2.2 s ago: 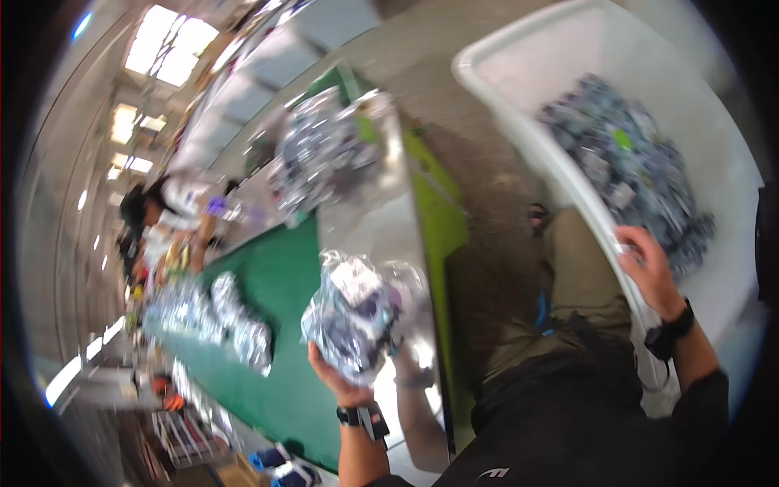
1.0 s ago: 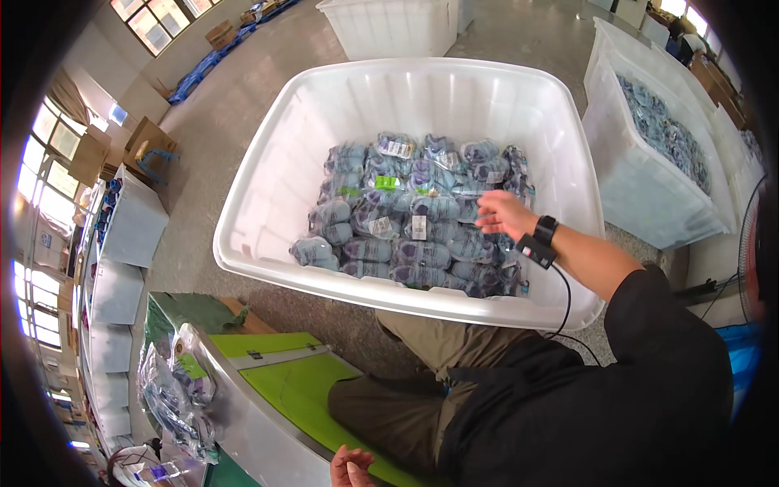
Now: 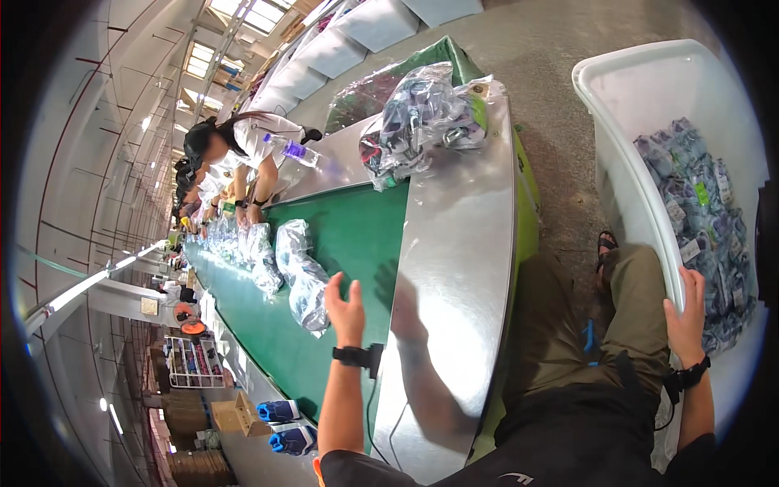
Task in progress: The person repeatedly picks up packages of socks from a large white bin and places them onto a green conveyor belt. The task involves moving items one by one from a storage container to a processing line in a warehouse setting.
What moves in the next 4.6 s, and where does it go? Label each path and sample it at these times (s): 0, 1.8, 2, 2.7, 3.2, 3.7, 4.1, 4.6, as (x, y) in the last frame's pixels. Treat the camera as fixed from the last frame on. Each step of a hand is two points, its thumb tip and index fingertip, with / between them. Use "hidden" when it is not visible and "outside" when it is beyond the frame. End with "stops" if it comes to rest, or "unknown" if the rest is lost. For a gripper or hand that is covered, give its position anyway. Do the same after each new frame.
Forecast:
clear bag of blue-purple footwear with green tag: (310, 298) (385, 304) (393, 291) (627, 317) (737, 288) (722, 296) stops
left hand: (353, 285)/(339, 277) (361, 334)/(351, 315) (377, 314)/(358, 298) (596, 349)/(598, 298) (570, 332)/(575, 306) (568, 334)/(575, 309) (596, 352)/(607, 324) (706, 412)/(684, 436)
right hand: (675, 305)/(685, 268) (672, 306)/(685, 268) (671, 304)/(683, 266) (652, 340)/(662, 296) (735, 320)/(728, 319) (693, 308)/(691, 296) (658, 303)/(681, 264) (662, 302)/(685, 261)

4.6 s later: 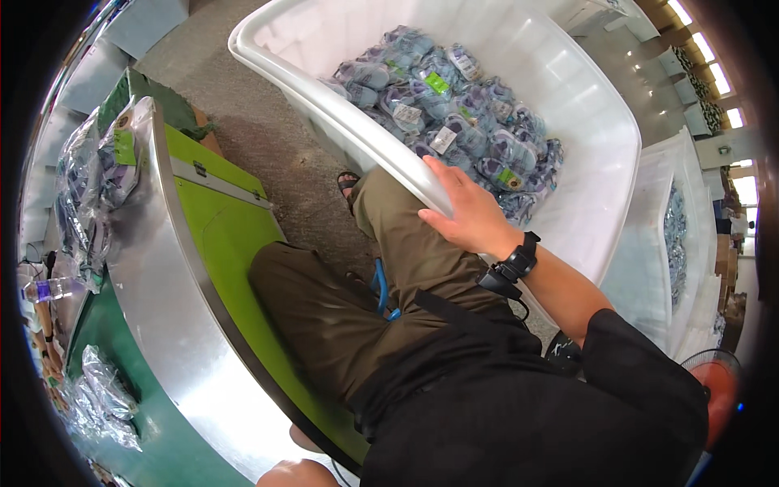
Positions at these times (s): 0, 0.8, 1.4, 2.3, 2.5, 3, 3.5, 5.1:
clear bag of blue-purple footwear: (108, 381) (108, 381) (108, 381) (108, 381) (108, 381) (124, 362) (165, 378) (524, 182)
right hand: (426, 214)/(432, 157) (424, 214)/(430, 157) (426, 213)/(430, 157) (444, 203)/(439, 155) (443, 208)/(440, 157) (441, 210)/(439, 156) (440, 207)/(438, 156) (556, 182)/(544, 179)

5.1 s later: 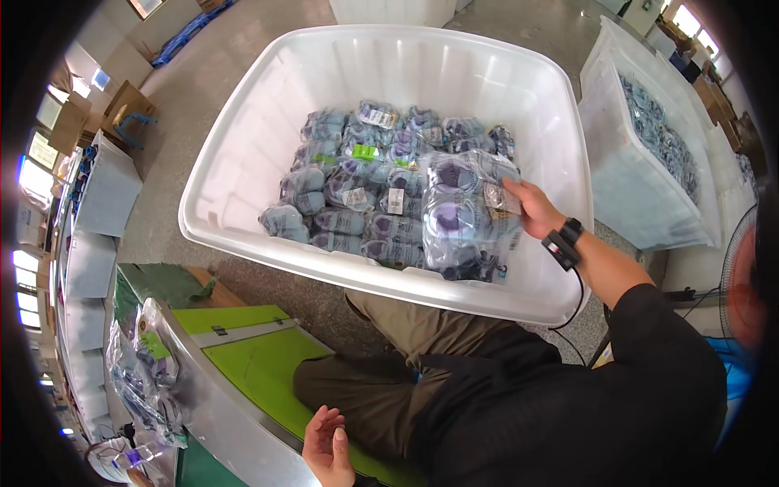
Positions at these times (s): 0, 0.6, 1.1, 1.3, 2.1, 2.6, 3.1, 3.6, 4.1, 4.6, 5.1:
clear bag of blue-purple footwear: (469, 209) (444, 168) stops
clear bag of blue-purple footwear: outside outside outside outside outside outside outside outside outside (448, 427) (468, 185)
left hand: (341, 430)/(325, 406) (327, 449)/(315, 436) outside outside outside outside outside outside outside (406, 437)/(377, 382) (290, 413)/(276, 398)
right hand: (501, 187)/(491, 188) (447, 245)/(440, 241) (433, 266)/(416, 249) (434, 263)/(417, 246) (435, 265)/(419, 250) (433, 269)/(419, 253) (436, 263)/(421, 247) (433, 265)/(419, 250) (425, 276)/(413, 257) (420, 356)/(398, 342) (502, 155)/(492, 148)

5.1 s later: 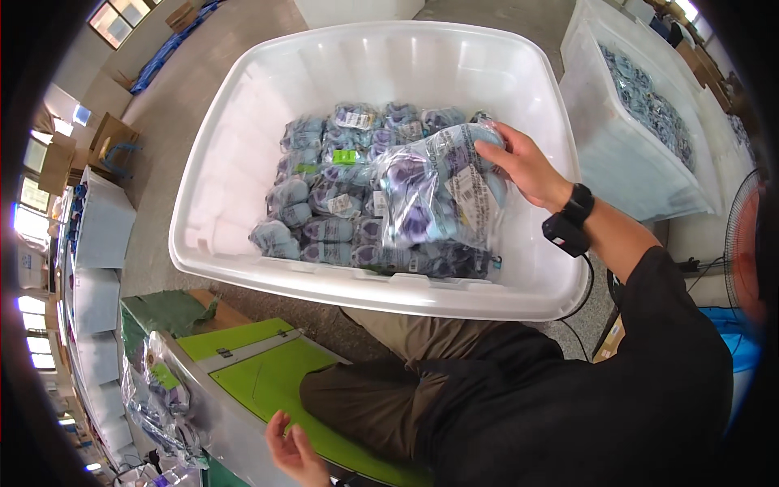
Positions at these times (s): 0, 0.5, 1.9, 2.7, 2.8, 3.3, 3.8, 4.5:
clear bag of blue-purple footwear: (441, 190) (447, 246) hidden hidden hidden hidden hidden (422, 299)
clear bag of blue-purple footwear: outside outside outside outside outside outside outside (279, 463)
left hand: (295, 428)/(281, 415) (287, 441)/(279, 434) (280, 444)/(271, 435) outside outside outside outside (303, 461)/(284, 437)
right hand: (476, 151)/(467, 143) (469, 245)/(464, 232) (364, 264)/(361, 259) (357, 279)/(328, 242) (357, 280)/(327, 244) (357, 282)/(328, 246) (356, 285)/(329, 248) (348, 458)/(295, 461)

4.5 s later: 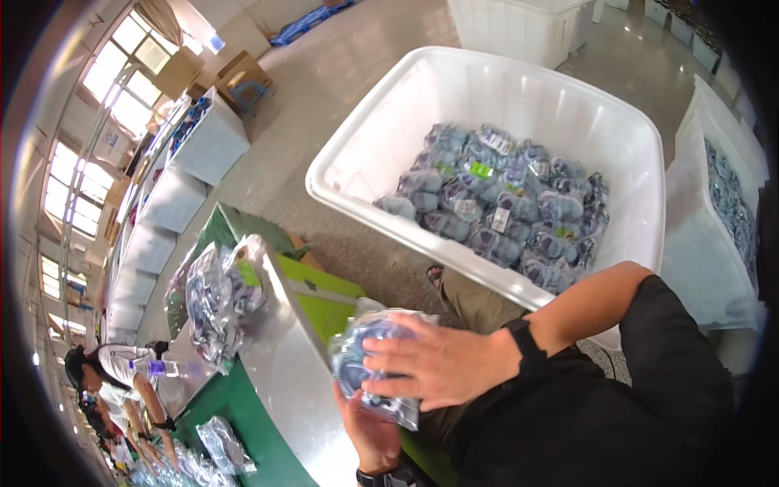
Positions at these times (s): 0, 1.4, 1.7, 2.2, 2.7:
clear bag of blue-purple footwear: (225, 444) (225, 444) (225, 444) (231, 433) (252, 436)
left hand: (356, 395)/(344, 370) (340, 419)/(324, 408) (268, 438)/(249, 435) (281, 441)/(261, 440) (246, 455)/(261, 444)
right hand: (415, 398)/(373, 378) (443, 280)/(420, 255) (441, 276)/(418, 256) (442, 276)/(430, 263) (439, 277)/(430, 266)

